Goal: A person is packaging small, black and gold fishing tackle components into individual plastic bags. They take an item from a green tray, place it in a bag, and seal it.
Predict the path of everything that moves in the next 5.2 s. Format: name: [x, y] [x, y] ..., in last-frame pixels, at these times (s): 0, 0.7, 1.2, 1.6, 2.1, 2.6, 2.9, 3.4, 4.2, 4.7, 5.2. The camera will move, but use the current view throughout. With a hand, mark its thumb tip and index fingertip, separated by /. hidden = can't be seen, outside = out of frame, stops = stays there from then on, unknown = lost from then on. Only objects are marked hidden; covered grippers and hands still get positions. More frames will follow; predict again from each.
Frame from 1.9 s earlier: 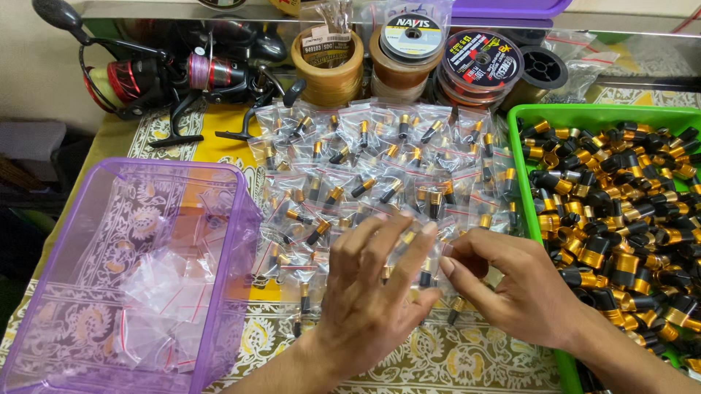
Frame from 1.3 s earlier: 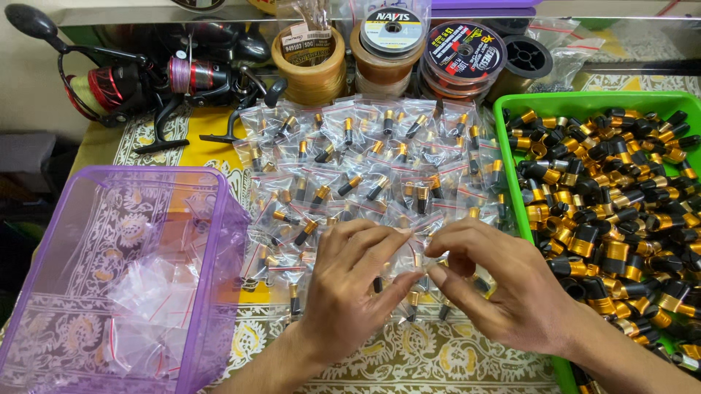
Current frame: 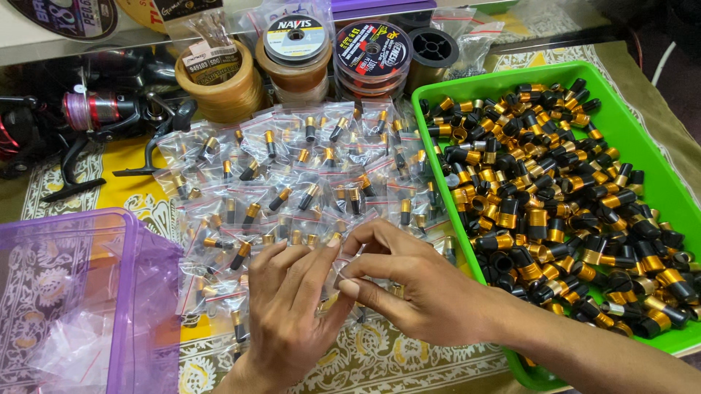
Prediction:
small clear zip bag: [337, 274] [345, 273] [347, 272] [347, 272] [349, 273] [350, 276] [350, 275] [347, 275] [336, 277] [335, 277] [355, 279]
left hand: [356, 286]/[335, 252] [362, 291]/[336, 252] [363, 290]/[342, 252] [363, 287]/[342, 251] [364, 289]/[342, 253] [363, 289]/[342, 256] [364, 287]/[342, 252] [364, 283]/[341, 252] [349, 291]/[331, 253] [346, 293]/[329, 254] [372, 294]/[350, 259]
right hand: [348, 292]/[349, 297] [463, 204]/[458, 195] [491, 275]/[470, 230] [529, 229]/[525, 195] [525, 248]/[521, 228] [540, 324]/[544, 308] [560, 285]/[562, 274] [609, 279]/[602, 263] [614, 300]/[577, 288] [538, 263]/[538, 238] [557, 250]/[560, 235]

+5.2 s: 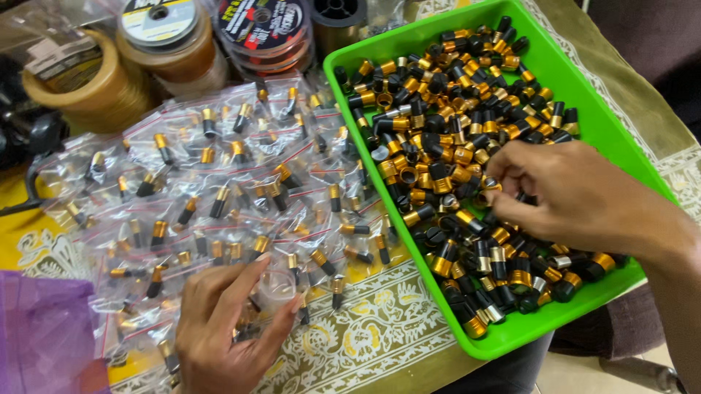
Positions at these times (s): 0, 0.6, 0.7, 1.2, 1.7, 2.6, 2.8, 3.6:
small clear zip bag: [275, 288] [245, 298] [243, 300] [241, 282] [256, 280] [248, 295] [250, 295] [264, 288]
black and gold tackle cap: [491, 193] [284, 264] [283, 266] [269, 270] [283, 272] [280, 284] [281, 285] [296, 282]
left hand: [299, 299]/[265, 268] [281, 306]/[243, 272] [275, 304]/[242, 266] [263, 295]/[223, 257] [223, 299]/[235, 273] [231, 305]/[241, 296] [230, 312]/[239, 292] [223, 323]/[233, 290]
right hand: [491, 211]/[495, 193] [272, 303]/[258, 269] [271, 304]/[257, 269] [273, 281]/[269, 268] [295, 266]/[284, 235] [277, 287]/[283, 280] [278, 282]/[281, 274] [300, 271]/[299, 263]

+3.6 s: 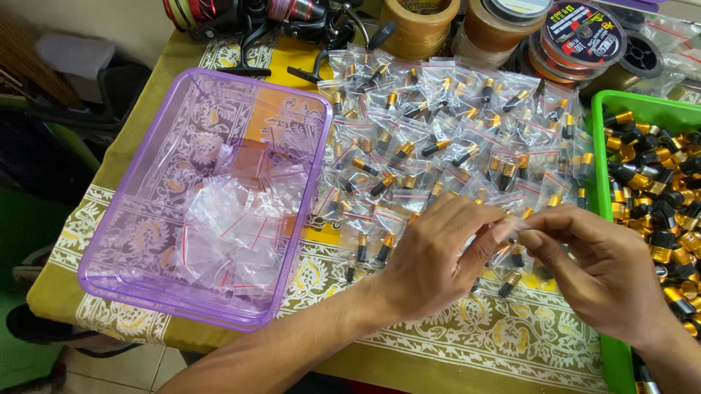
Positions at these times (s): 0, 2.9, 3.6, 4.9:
small clear zip bag: [506, 239] [575, 227] [560, 215] [560, 215]
black and gold tackle cap: [501, 252] hidden [559, 220] [559, 220]
small clear zip bag: hidden hidden [292, 167] [259, 118]
left hand: [506, 242]/[505, 224] [173, 315]/[213, 286] [299, 158]/[269, 145] [248, 125]/[228, 166]
right hand: [527, 245]/[521, 238] [563, 232]/[564, 202] [550, 236]/[550, 211] [546, 245]/[541, 220]

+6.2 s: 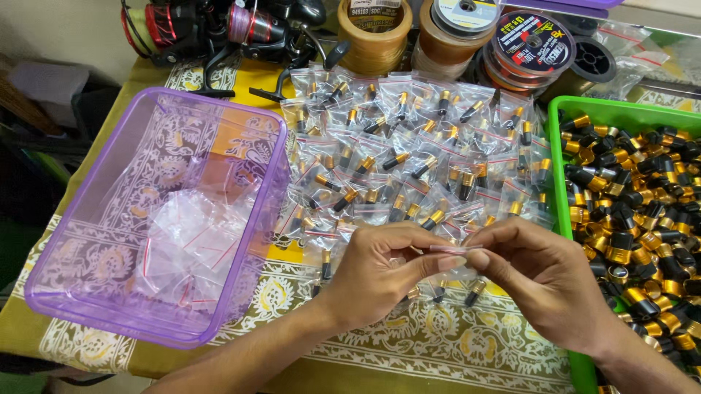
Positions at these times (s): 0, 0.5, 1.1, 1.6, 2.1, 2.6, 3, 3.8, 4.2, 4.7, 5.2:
small clear zip bag: [449, 260] [441, 279] [452, 273] [447, 271] [452, 269] [448, 264] [449, 265] [450, 262] [454, 267] [442, 273] [438, 273]
left hand: [456, 270]/[460, 255] [455, 281]/[438, 279] [459, 288]/[459, 279] [453, 274]/[435, 285] [447, 276]/[452, 267] [446, 271]/[448, 265] [449, 274]/[455, 255] [442, 268]/[453, 250] [447, 274]/[460, 256] [461, 299]/[459, 251] [458, 289]/[457, 255]
right hand: [475, 263]/[465, 255] [465, 273]/[454, 255] [469, 278]/[468, 278] [492, 264]/[480, 243] [468, 287]/[471, 273] [472, 277]/[457, 261] [465, 283]/[465, 274] [461, 292]/[454, 269] [464, 290]/[453, 288] [477, 296]/[442, 271] [449, 318]/[437, 272]

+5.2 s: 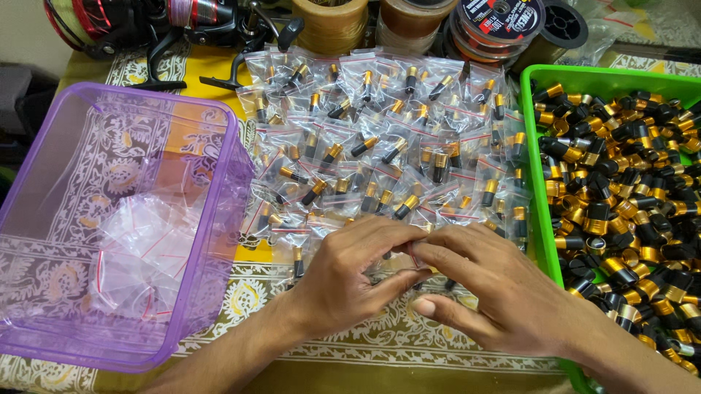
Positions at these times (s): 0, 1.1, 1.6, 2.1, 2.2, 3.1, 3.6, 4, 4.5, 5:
small clear zip bag: [407, 263] [413, 250] [406, 240] [393, 238] [390, 235] [344, 226] [333, 231] [351, 231] [374, 231] [388, 230]
left hand: [430, 278]/[426, 243] [429, 275]/[428, 234] [420, 271]/[417, 224] [406, 267]/[401, 220] [401, 264]/[397, 218] [353, 251]/[352, 201] [338, 259]/[345, 205] [359, 258]/[361, 204] [384, 254]/[377, 208] [400, 255]/[393, 210]
right hand: [420, 309]/[408, 261] [446, 304]/[440, 245] [619, 153]/[609, 142] [646, 176]/[625, 152] [652, 178]/[630, 152] [673, 166]/[639, 151] outside/[673, 146] [667, 149]/[653, 132] [620, 169]/[625, 146] [610, 180]/[612, 173]

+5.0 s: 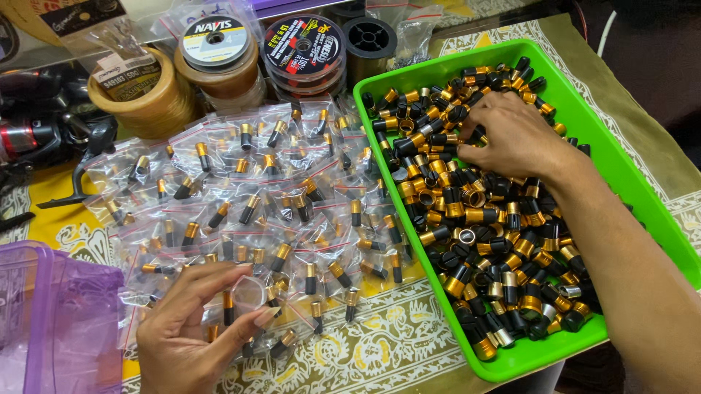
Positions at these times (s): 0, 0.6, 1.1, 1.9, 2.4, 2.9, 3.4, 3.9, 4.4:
small clear zip bag: [248, 295] [250, 299] [232, 308] [242, 312] [243, 310] [252, 316] [252, 333] [288, 267] [368, 290]
black and gold tackle cap: hidden [417, 127] [235, 300] [244, 321] [242, 319] [253, 324] [250, 341] [289, 273] [370, 298]
left hand: [268, 315]/[247, 273] [271, 328]/[243, 281] [257, 333]/[235, 282] [236, 315]/[251, 297] [231, 310]/[242, 312] [241, 318]/[256, 302] [235, 323]/[248, 313] [238, 327]/[247, 298] [314, 372]/[291, 363]
right hand: [462, 157]/[465, 149] [420, 150]/[409, 124] [248, 321]/[237, 288] [269, 310]/[259, 290] [267, 305]/[277, 300] [251, 318]/[260, 318] [263, 321]/[296, 314] [305, 263]/[284, 245] [366, 283]/[364, 281]

